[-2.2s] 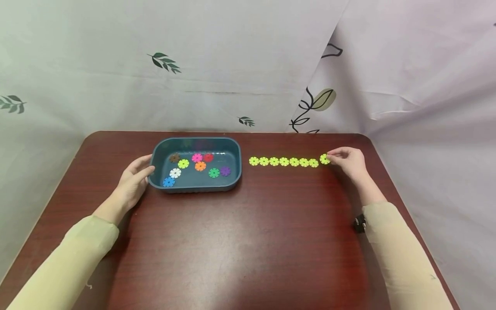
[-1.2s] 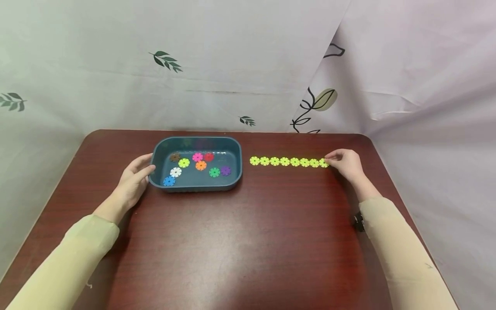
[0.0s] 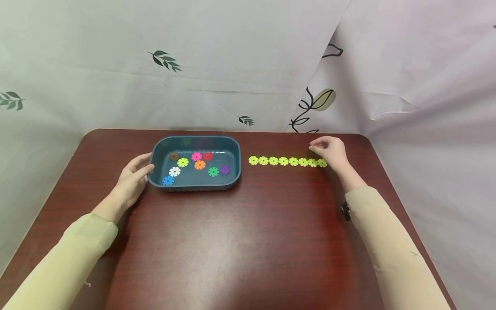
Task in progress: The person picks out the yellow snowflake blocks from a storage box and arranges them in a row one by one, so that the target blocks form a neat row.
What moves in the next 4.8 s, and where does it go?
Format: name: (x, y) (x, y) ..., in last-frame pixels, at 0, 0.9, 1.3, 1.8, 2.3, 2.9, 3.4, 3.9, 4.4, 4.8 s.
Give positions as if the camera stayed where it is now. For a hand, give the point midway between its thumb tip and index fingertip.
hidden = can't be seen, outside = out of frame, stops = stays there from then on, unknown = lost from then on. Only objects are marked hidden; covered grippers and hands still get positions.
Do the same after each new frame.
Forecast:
right hand: (310, 145) (255, 141) (232, 143) (204, 148) (188, 153) (179, 156) (176, 159) (175, 161) stops

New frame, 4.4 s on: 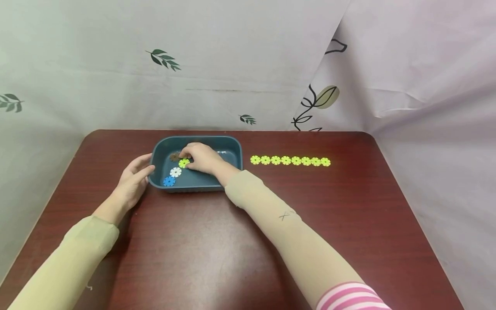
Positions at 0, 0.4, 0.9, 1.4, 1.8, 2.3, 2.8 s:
yellow snowflake block: (184, 163) (183, 163) (185, 163) (185, 164) (184, 165) (187, 156) (212, 144)
right hand: (176, 162) (174, 163) (174, 164) (175, 165) (173, 162) (179, 154) (205, 140)

